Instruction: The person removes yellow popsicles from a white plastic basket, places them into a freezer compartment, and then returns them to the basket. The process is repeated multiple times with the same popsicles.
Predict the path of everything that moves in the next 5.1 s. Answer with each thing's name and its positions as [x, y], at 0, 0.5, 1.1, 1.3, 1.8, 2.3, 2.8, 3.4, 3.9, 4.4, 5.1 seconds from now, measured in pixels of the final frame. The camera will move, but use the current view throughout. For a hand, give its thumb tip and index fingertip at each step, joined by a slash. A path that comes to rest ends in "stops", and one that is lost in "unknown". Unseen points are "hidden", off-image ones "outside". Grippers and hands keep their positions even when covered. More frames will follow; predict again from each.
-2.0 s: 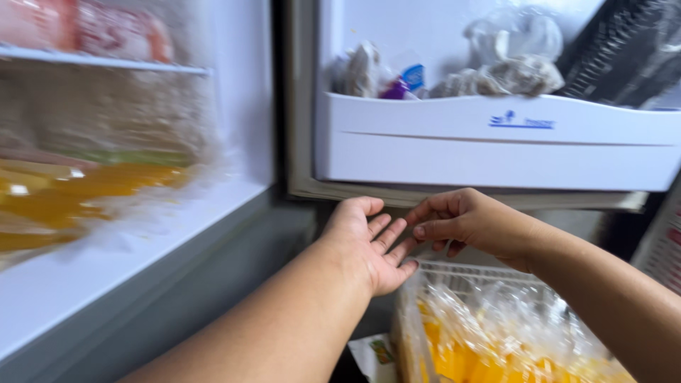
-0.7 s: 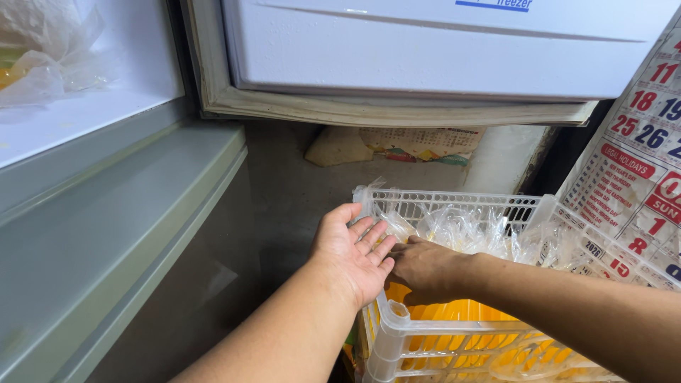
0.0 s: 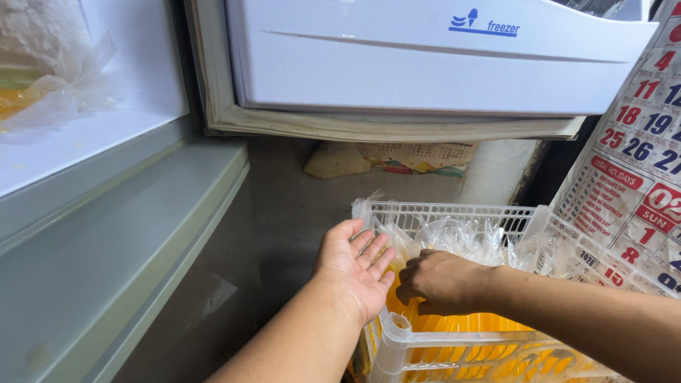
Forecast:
bunch of yellow popsicles: hidden hidden [399, 225] [378, 245] [367, 257] [364, 264] [363, 258] [368, 262] stops
yellow popsicle: hidden hidden hidden hidden hidden [424, 277] [382, 226] hidden hidden hidden hidden
yellow popsicle: hidden hidden hidden hidden hidden hidden hidden hidden [442, 315] [444, 232] [365, 255]
left hand: [358, 221]/[374, 229] [356, 223]/[372, 231] [368, 213]/[376, 233] [371, 219]/[384, 222] [372, 232]/[358, 224] [338, 226]/[359, 229] [356, 226]/[368, 227] [362, 235]/[360, 232] [358, 232]/[364, 234] [342, 219]/[360, 233] [351, 226]/[368, 238]
right hand: [423, 318]/[408, 307] [433, 311]/[420, 303] [438, 241]/[436, 249] [414, 250]/[420, 269] [407, 315]/[405, 303] [451, 281]/[446, 274] [420, 233]/[419, 238] [437, 318]/[429, 309] [463, 326]/[444, 305] [464, 252]/[465, 231] [374, 270]/[379, 257]

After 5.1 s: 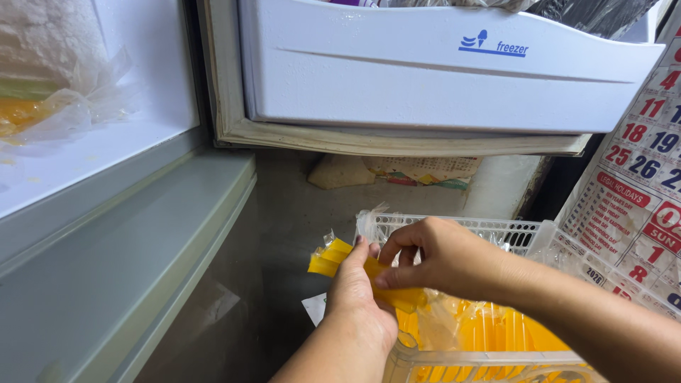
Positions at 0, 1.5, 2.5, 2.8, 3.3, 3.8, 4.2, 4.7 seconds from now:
yellow popsicle: hidden [421, 281] [387, 258] [378, 265] hidden hidden hidden hidden
left hand: [359, 236]/[375, 249] [369, 252]/[370, 250] [357, 225]/[385, 243] [362, 241]/[374, 250] stops
right hand: [382, 282]/[387, 268] [466, 309]/[440, 290] [389, 288]/[394, 268] [391, 298]/[389, 274] [455, 307]/[441, 305] [430, 326]/[416, 309] [425, 324]/[414, 309] [419, 311]/[416, 299]

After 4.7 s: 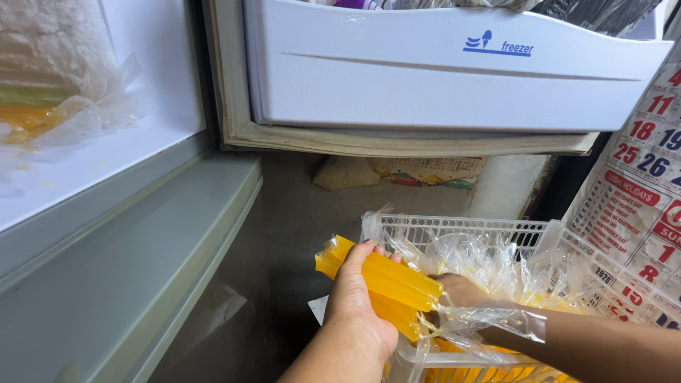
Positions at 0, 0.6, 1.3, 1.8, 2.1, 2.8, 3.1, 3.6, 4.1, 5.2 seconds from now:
yellow popsicle: hidden [436, 261] [385, 249] [387, 263] hidden hidden hidden hidden hidden hidden
left hand: [371, 239]/[377, 252] [369, 240]/[378, 251] [345, 226]/[388, 241] [357, 226]/[383, 249] [362, 237]/[380, 250] stops
right hand: [426, 310]/[422, 298] [452, 247]/[447, 247] [418, 269]/[401, 247] [449, 285]/[415, 280] [449, 235]/[412, 223] [433, 326]/[423, 312] [438, 326]/[429, 311] [435, 324]/[425, 308] [431, 325]/[419, 307] [450, 255]/[446, 245]

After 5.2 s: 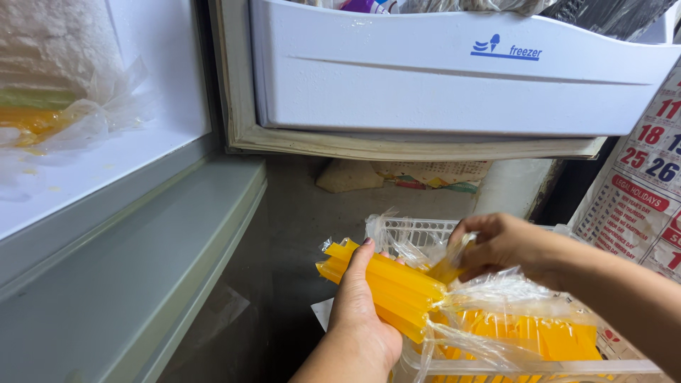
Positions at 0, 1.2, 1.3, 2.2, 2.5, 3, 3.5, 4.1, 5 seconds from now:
yellow popsicle: [444, 270] [385, 258] [383, 264] hidden hidden hidden hidden hidden hidden
left hand: [368, 241]/[381, 254] [350, 233]/[388, 247] [353, 237]/[385, 254] [358, 240]/[376, 253] [357, 241]/[375, 253] [359, 241]/[380, 256] [362, 242]/[382, 259] [358, 245]/[383, 257] [362, 249]/[384, 255]
right hand: [454, 259]/[450, 249] [434, 314]/[427, 285] [435, 309]/[431, 290] [460, 242]/[448, 239] [424, 300]/[410, 291] [440, 314]/[433, 304] [435, 305]/[431, 294] [450, 284]/[450, 276] [430, 234]/[427, 239]

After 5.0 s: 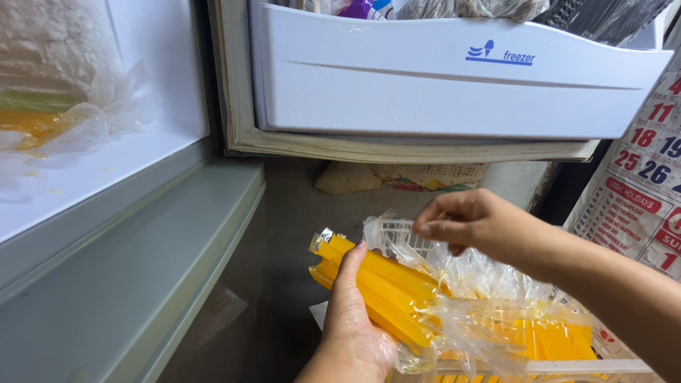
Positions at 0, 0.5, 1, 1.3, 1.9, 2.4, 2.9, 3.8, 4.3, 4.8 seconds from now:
bunch of yellow popsicles: [379, 288] [381, 285] [379, 287] [379, 287] [379, 287] [380, 286] [378, 284] [381, 287] [384, 275] [368, 256]
yellow popsicle: hidden hidden hidden hidden [443, 253] [420, 216] [399, 234] hidden hidden hidden
yellow popsicle: hidden hidden hidden [449, 285] [439, 228] [438, 182] [409, 199] [408, 245] [414, 246] [398, 227]
left hand: [358, 249]/[380, 255] [359, 247]/[380, 256] [357, 247]/[378, 256] [358, 246]/[377, 255] [357, 244]/[380, 254] [357, 241]/[382, 254] [338, 236]/[384, 250] [342, 242]/[381, 250] [344, 224]/[386, 235] [325, 200]/[371, 211]
right hand: [425, 233]/[422, 238] [445, 304]/[442, 294] [443, 308]/[440, 298] [455, 291]/[450, 284] [478, 224]/[480, 227] [490, 201]/[490, 198] [472, 225]/[470, 223] [478, 241]/[448, 256] [466, 271]/[444, 243] [448, 252]/[435, 242]

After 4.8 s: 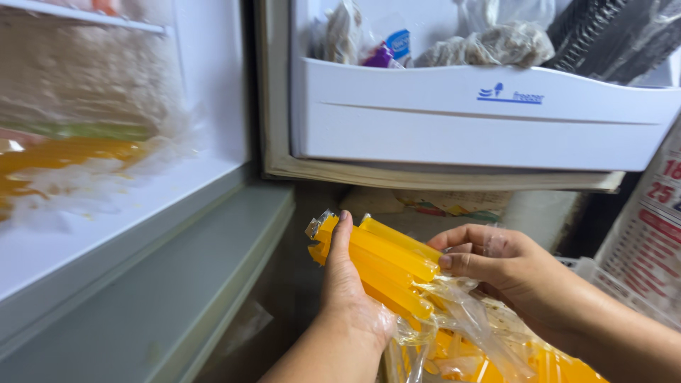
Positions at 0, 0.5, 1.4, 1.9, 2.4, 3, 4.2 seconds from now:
bunch of yellow popsicles: [377, 266] [302, 227] [3, 135] outside outside outside outside
yellow popsicle: [402, 240] [341, 193] [13, 76] [57, 118] [90, 158] hidden hidden
left hand: [340, 215]/[379, 227] [239, 164]/[304, 174] outside outside outside outside outside
right hand: [446, 262]/[435, 255] [392, 195]/[378, 199] [135, 101]/[130, 110] [103, 122]/[123, 123] [84, 135]/[95, 134] outside [97, 155]/[102, 152]

